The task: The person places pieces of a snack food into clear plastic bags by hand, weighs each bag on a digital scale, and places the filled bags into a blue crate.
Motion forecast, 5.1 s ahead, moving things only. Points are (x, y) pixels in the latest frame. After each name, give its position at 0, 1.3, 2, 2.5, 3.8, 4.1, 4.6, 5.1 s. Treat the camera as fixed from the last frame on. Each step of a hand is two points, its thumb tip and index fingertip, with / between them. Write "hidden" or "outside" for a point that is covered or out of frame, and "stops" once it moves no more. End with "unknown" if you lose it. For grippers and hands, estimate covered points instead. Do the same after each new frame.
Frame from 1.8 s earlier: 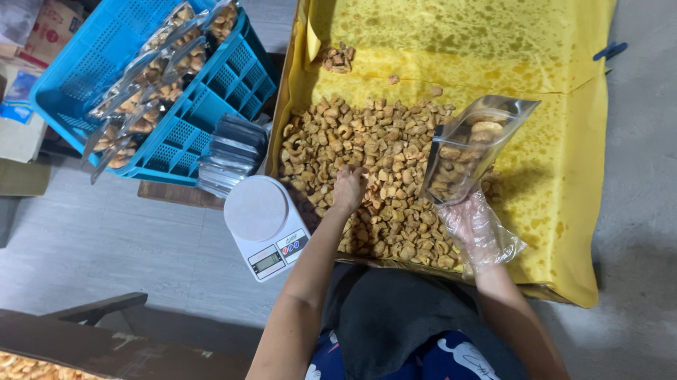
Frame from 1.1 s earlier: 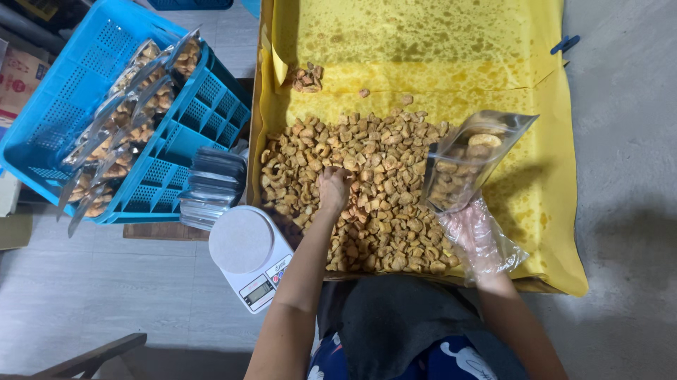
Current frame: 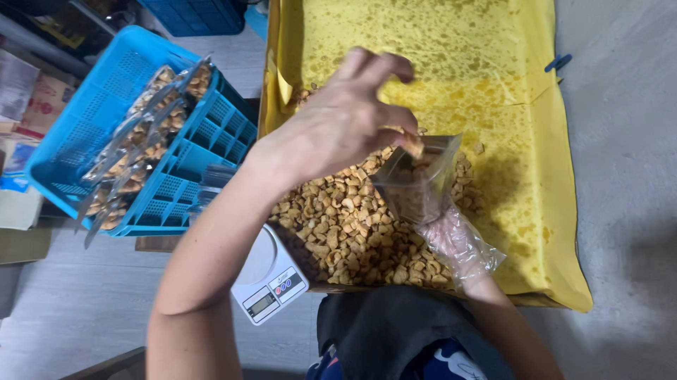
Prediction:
clear and silver snack pouch: (420, 179) (330, 235) (339, 274) (344, 277) (285, 208) (221, 172) (71, 69) (189, 62)
left hand: (401, 150)/(409, 146) (304, 208)/(299, 200) (303, 238)/(303, 220) (329, 239)/(317, 232) (222, 189)/(239, 185) (148, 162)/(165, 152) (26, 86)/(10, 52) (161, 67)/(158, 48)
right hand: (448, 205)/(421, 177) (386, 225)/(356, 216) (338, 216)/(331, 220) (339, 227)/(337, 235) (260, 166)/(246, 157) (172, 133)/(168, 129) (16, 37)/(5, 28) (171, 45)/(163, 40)

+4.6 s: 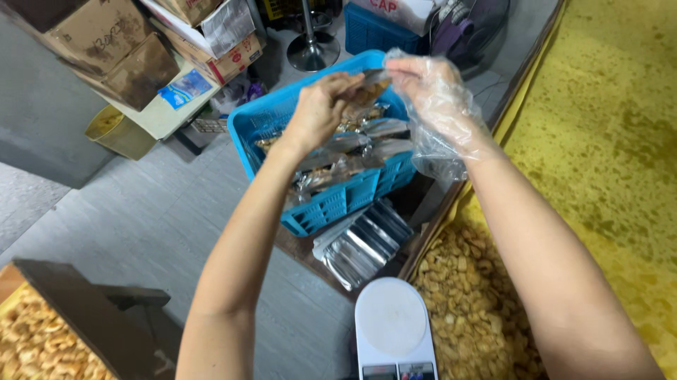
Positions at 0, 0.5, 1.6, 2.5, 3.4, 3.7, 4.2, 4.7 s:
clear and silver snack pouch: (365, 93) (408, 110) (399, 126) stops
clear and silver snack pouch: hidden hidden (352, 249) (337, 269) (514, 309) (515, 312) (501, 309) (534, 319)
left hand: (346, 100)/(364, 73) (396, 109)/(406, 94) (331, 269)/(328, 268) (324, 289)/(327, 283) (533, 377)/(528, 373) (523, 379)/(529, 374) outside/(555, 374) outside/(548, 335)
right hand: (397, 74)/(389, 60) (424, 100)/(419, 92) (394, 224)/(390, 215) (372, 277)/(366, 269) outside outside outside outside

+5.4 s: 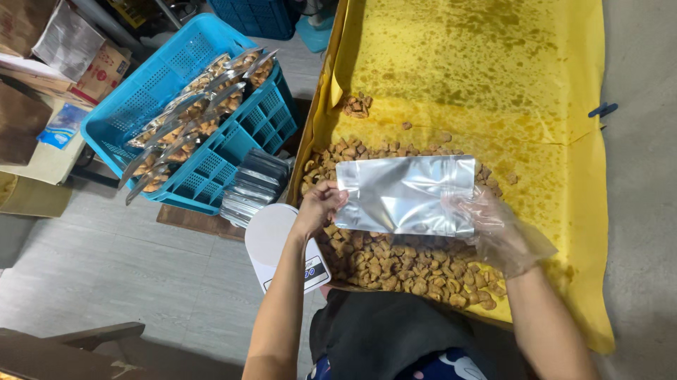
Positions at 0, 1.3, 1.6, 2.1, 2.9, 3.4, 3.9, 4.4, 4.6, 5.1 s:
clear and silver snack pouch: (405, 195) (418, 193) (410, 189) (384, 169) (321, 190) (329, 189) (398, 189) (417, 187) (413, 186) (367, 182)
handful of golden snack pieces: hidden hidden hidden hidden hidden (376, 221) (445, 163) (433, 184) hidden hidden
left hand: (345, 193)/(344, 186) (357, 181)/(360, 186) (363, 179)/(365, 182) (362, 181)/(388, 164) (316, 196)/(319, 160) (324, 199)/(330, 164) (397, 204)/(393, 166) (422, 202)/(412, 163) (424, 198)/(413, 162) (363, 182)/(352, 155)
right hand: (444, 200)/(434, 183) (518, 214)/(491, 193) (470, 188)/(453, 184) (394, 182)/(383, 159) (372, 235)/(373, 191) (378, 232)/(373, 203) (471, 145)/(446, 135) (453, 151)/(460, 141) (464, 138)/(460, 131) (379, 270)/(375, 234)

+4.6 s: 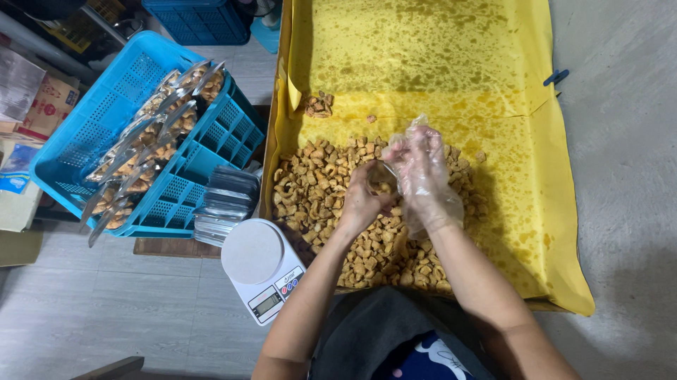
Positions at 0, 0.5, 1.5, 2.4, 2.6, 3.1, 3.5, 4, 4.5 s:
clear and silver snack pouch: (382, 182) (338, 183) (329, 189) (390, 186) (391, 184) (364, 195) (362, 205) (367, 198) (394, 191)
handful of golden snack pieces: hidden hidden (366, 236) (407, 170) (411, 149) hidden hidden hidden hidden
handful of golden snack pieces: hidden hidden hidden hidden hidden hidden hidden (407, 207) (421, 157)
left hand: (389, 196)/(374, 160) (327, 187)/(314, 160) (321, 202)/(307, 167) (394, 201)/(382, 163) (393, 196)/(382, 157) (362, 215)/(360, 171) (355, 221)/(348, 188) (359, 217)/(357, 161) (404, 214)/(392, 171)
right hand: (414, 133)/(411, 125) (358, 273)/(350, 237) (366, 243)/(365, 225) (425, 137)/(416, 126) (425, 134)/(396, 130) (440, 174)/(454, 166) (409, 250)/(396, 214) (400, 212)/(402, 201) (445, 136)/(426, 118)

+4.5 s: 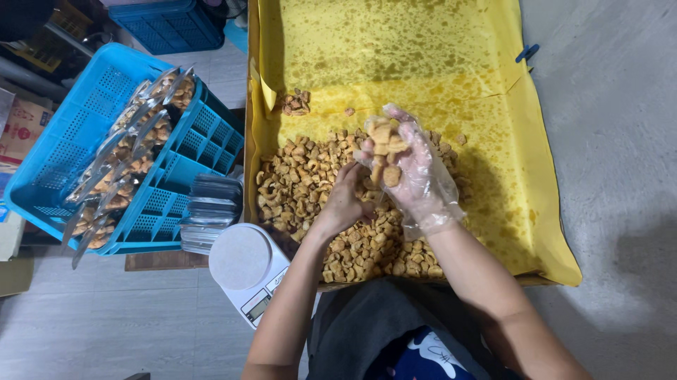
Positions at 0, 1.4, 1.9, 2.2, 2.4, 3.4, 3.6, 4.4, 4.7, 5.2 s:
clear and silver snack pouch: (368, 186) (345, 189) (354, 197) (352, 197) (354, 195) (345, 198) (347, 197) (311, 219) (269, 240) (198, 268)
handful of golden snack pieces: hidden (393, 215) (367, 174) (349, 193) hidden hidden hidden hidden hidden hidden
left hand: (379, 208)/(365, 165) (344, 207)/(339, 170) (359, 208)/(352, 176) (357, 208)/(351, 173) (357, 210)/(350, 173) (333, 216)/(340, 179) (336, 215)/(341, 178) (311, 235)/(309, 203) (261, 256)/(254, 220) (179, 287)/(162, 258)
right hand: (405, 127)/(387, 111) (395, 215)/(385, 215) (376, 188)/(370, 181) (411, 185)/(366, 156) (444, 202)/(376, 169) (391, 215)/(390, 212) (411, 195)/(383, 169) (354, 193)/(345, 183) (336, 196)/(329, 191) (309, 215)/(304, 209)

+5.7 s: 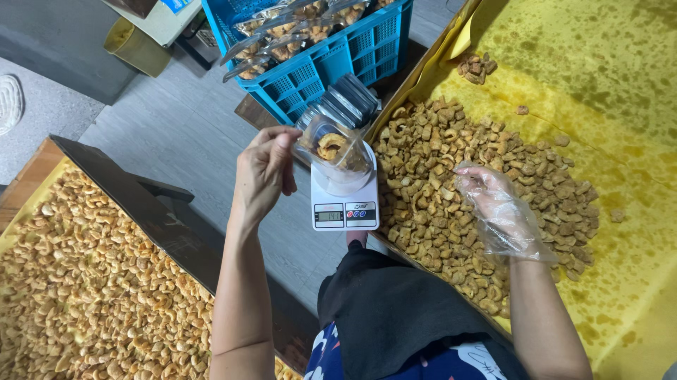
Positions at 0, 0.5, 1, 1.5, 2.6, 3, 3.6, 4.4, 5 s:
clear and silver snack pouch: (335, 150) (337, 149) (382, 109) (485, 125) (522, 78) (534, 81) (520, 132) (531, 150) (468, 195)
left hand: (292, 137)/(302, 150) (331, 182)/(311, 127) (358, 83)/(353, 82) (487, 70)/(464, 73) (529, 149)/(505, 76) (530, 146)/(515, 71) (537, 81)/(562, 56) (537, 141)/(572, 86) (484, 137)/(467, 129)
right hand: (462, 184)/(458, 173) (454, 190)/(449, 182) (438, 202)/(432, 194) (532, 200)/(493, 190) (543, 164)/(521, 143) (533, 163)/(509, 144) (554, 184)/(534, 151) (549, 192)/(520, 164) (579, 257)/(537, 226)

